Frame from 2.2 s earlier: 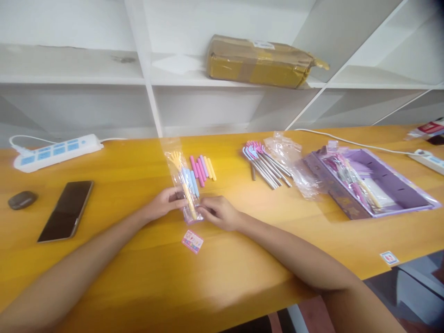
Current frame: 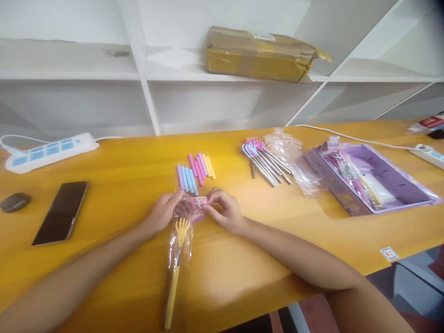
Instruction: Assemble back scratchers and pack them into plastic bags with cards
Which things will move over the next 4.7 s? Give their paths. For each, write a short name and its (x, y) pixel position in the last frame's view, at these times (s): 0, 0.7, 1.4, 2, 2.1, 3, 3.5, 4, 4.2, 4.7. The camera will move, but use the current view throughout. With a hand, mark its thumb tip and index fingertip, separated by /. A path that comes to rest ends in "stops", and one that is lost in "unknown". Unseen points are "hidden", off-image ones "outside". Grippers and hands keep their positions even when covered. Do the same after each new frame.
small pink card: (200, 203) (201, 194) (200, 194) (196, 197) (196, 198) (192, 203) (190, 204) stops
left hand: (186, 191)/(194, 202) (190, 197)/(200, 208) (188, 193)/(198, 206) (188, 194)/(196, 205) (188, 195)/(196, 203) (187, 196)/(196, 204) (186, 194)/(196, 201) (185, 194)/(193, 202) (185, 193)/(193, 201) (184, 191)/(199, 190)
right hand: (205, 206)/(209, 204) (206, 197)/(211, 198) (206, 197)/(209, 196) (203, 199)/(205, 198) (202, 200)/(204, 199) (201, 207)/(200, 203) (203, 206)/(197, 200) (202, 209)/(192, 199) (201, 209)/(192, 199) (200, 213)/(189, 200)

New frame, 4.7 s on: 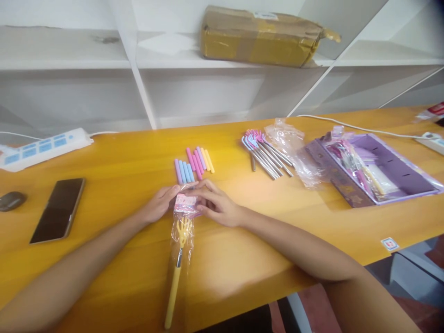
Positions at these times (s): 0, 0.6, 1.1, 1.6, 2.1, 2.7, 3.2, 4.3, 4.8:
yellow back scratcher in clear plastic bag: (178, 265) (177, 263) (179, 257) (175, 257) (175, 258) (173, 260) (173, 260) hidden (386, 166)
small pink card: (186, 203) (185, 199) (188, 194) (186, 193) (186, 195) (188, 197) (190, 199) hidden hidden
left hand: (181, 186)/(196, 185) (180, 184)/(195, 182) (191, 199)/(196, 196) (191, 200)/(193, 197) (190, 197)/(195, 196) (191, 198)/(196, 198) (190, 199)/(196, 198) (177, 183)/(192, 186) (178, 183)/(192, 185)
right hand: (197, 209)/(186, 195) (202, 202)/(190, 189) (205, 203)/(192, 190) (204, 204)/(190, 197) (205, 204)/(198, 206) (207, 206)/(199, 208) (207, 208)/(203, 212) outside/(433, 89) (365, 160)/(371, 161)

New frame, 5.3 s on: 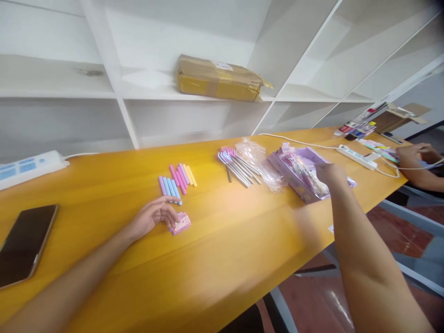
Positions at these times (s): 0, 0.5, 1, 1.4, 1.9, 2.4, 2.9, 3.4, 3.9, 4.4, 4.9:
telescopic metal shaft with blue claw: hidden hidden hidden (237, 151) (168, 190) (169, 200) (164, 190) (189, 169) stops
light blue handle grip: (171, 189) (171, 189) (171, 189) (171, 189) (171, 189) (167, 191) (165, 201) (162, 213) (165, 211) stops
purple handle grip: (162, 187) (162, 187) (162, 187) (162, 187) (162, 187) (162, 187) (141, 196) (127, 208) stops
left hand: (169, 202)/(180, 204) (168, 204)/(177, 209) (169, 203)/(177, 211) (169, 203)/(176, 212) (170, 208)/(176, 214) (169, 214)/(176, 215) (167, 203)/(174, 211) (170, 204)/(166, 221) (174, 208)/(170, 220) stops
right hand: (316, 165)/(312, 168) (260, 156)/(259, 156) (241, 170)/(243, 171) (240, 158)/(242, 162) (176, 192)/(183, 191) (174, 205)/(183, 201) (169, 196)/(176, 201) (178, 173)/(181, 189) (185, 161)/(178, 184) (186, 158)/(181, 174) (183, 167)/(181, 184)

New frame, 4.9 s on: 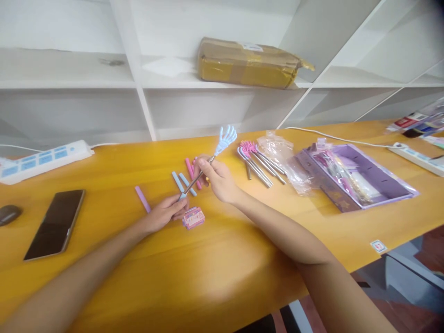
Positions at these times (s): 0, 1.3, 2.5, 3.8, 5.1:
telescopic metal shaft with blue claw: (208, 164) (208, 174) (208, 178) (201, 183) (326, 168)
light blue handle grip: (178, 203) (184, 204) (187, 206) (184, 206) (191, 214)
left hand: (187, 199)/(184, 211) (190, 205)/(182, 218) (190, 208)/(181, 225) (188, 205)/(181, 223) (191, 215)/(176, 232)
right hand: (201, 159)/(197, 178) (231, 138)/(208, 159) (232, 145)/(210, 169) (208, 162)/(194, 182) unknown

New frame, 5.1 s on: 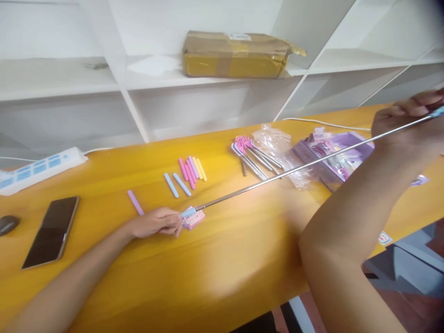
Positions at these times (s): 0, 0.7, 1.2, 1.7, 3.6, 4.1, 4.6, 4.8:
telescopic metal shaft with blue claw: (316, 162) (278, 149) (188, 185) (185, 189) (317, 169) (316, 166) (271, 150) (212, 170)
light blue handle grip: (180, 216) (176, 214) (174, 209) (172, 209) (169, 222) stops
left hand: (181, 217)/(168, 235) (178, 211)/(166, 228) (176, 209)/(167, 225) (178, 206)/(169, 223) (181, 220)/(174, 237) (179, 218)/(167, 234) (178, 214)/(166, 229) (178, 211)/(167, 226)

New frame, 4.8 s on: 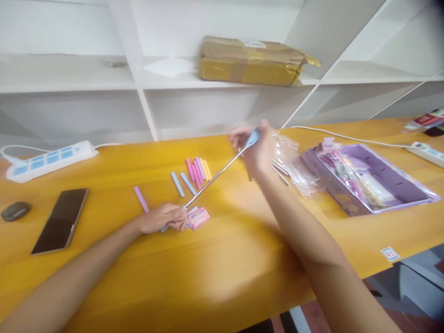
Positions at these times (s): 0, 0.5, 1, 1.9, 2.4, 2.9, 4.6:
telescopic metal shaft with blue claw: (222, 171) (190, 200) (190, 198) (318, 172) (327, 169) (313, 165) (187, 186)
left hand: (185, 209)/(173, 223) (187, 207)/(173, 221) (186, 207)/(173, 219) (189, 225)/(170, 238) (186, 219)/(165, 227) (186, 217)/(165, 225) (182, 197)/(174, 213)
right hand: (269, 115)/(233, 137) (208, 172)/(188, 195) (204, 171)/(188, 189) unknown

